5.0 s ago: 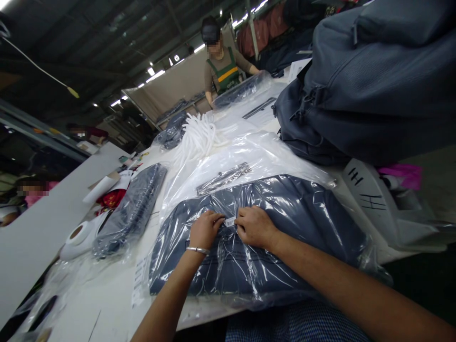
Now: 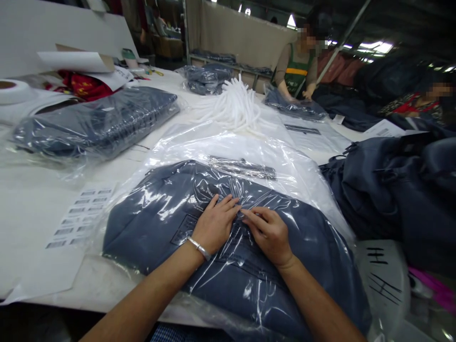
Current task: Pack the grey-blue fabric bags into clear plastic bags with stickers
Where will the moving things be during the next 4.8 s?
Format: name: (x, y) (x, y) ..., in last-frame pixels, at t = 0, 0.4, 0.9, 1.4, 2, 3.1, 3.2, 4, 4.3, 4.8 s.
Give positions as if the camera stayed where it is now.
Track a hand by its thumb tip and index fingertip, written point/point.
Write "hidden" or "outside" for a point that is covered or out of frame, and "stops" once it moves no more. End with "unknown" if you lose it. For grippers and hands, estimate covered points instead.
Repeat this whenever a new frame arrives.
right hand: (250, 219)/(244, 211) (251, 220)/(244, 219) (253, 220)/(247, 216) (253, 222)/(245, 220) (255, 224)/(245, 222) (247, 214)/(248, 224) stops

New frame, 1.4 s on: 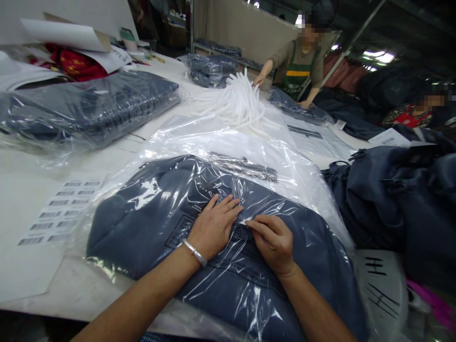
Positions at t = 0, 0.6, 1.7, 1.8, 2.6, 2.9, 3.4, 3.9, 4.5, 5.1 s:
left hand: (234, 217)/(245, 208) (234, 216)/(245, 207) (234, 219)/(244, 209) (234, 219)/(244, 209) (233, 219)/(244, 208) (232, 219)/(245, 208) (235, 217)/(244, 213) (242, 219)/(244, 219) (240, 219)/(246, 215) (239, 217)/(242, 219)
right hand: (254, 226)/(246, 224) (256, 228)/(247, 226) (248, 217)/(248, 228) (247, 219)/(248, 227) (247, 224)/(248, 227) (246, 226)/(250, 230) (249, 223)/(251, 228) (251, 218)/(249, 223) (246, 220)/(246, 222) (247, 221)/(246, 224)

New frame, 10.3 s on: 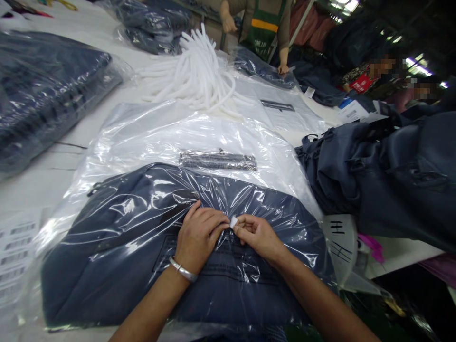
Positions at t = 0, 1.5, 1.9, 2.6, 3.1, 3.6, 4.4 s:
right hand: (231, 230)/(232, 230) (231, 230)/(232, 229) (235, 219)/(234, 225) (236, 220)/(237, 225) (239, 219)/(240, 225) (245, 216)/(237, 225) (236, 222)/(236, 228)

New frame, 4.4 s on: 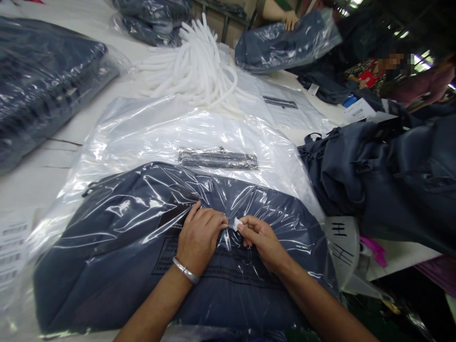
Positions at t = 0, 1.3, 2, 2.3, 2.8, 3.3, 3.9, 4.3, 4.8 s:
left hand: (224, 223)/(225, 227) (230, 227)/(236, 227) (229, 226)/(234, 226) stops

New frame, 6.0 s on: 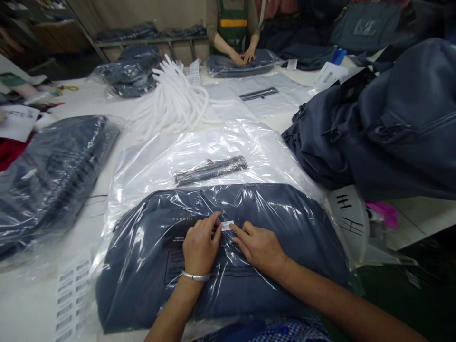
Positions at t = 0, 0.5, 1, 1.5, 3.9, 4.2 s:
grey-blue bag in clear plastic: (224, 255) (224, 255) (224, 255) (233, 239) hidden hidden
grey-blue fabric bag: (388, 112) (388, 112) (388, 112) (388, 112) (370, 114) (367, 121)
left hand: (219, 226)/(220, 214) (225, 249)/(230, 228) (237, 253)/(238, 226) (140, 251)/(119, 232) outside/(443, 48) unknown
right hand: (235, 240)/(232, 227) (238, 245)/(234, 226) (256, 261)/(251, 242) (331, 257)/(343, 235) unknown

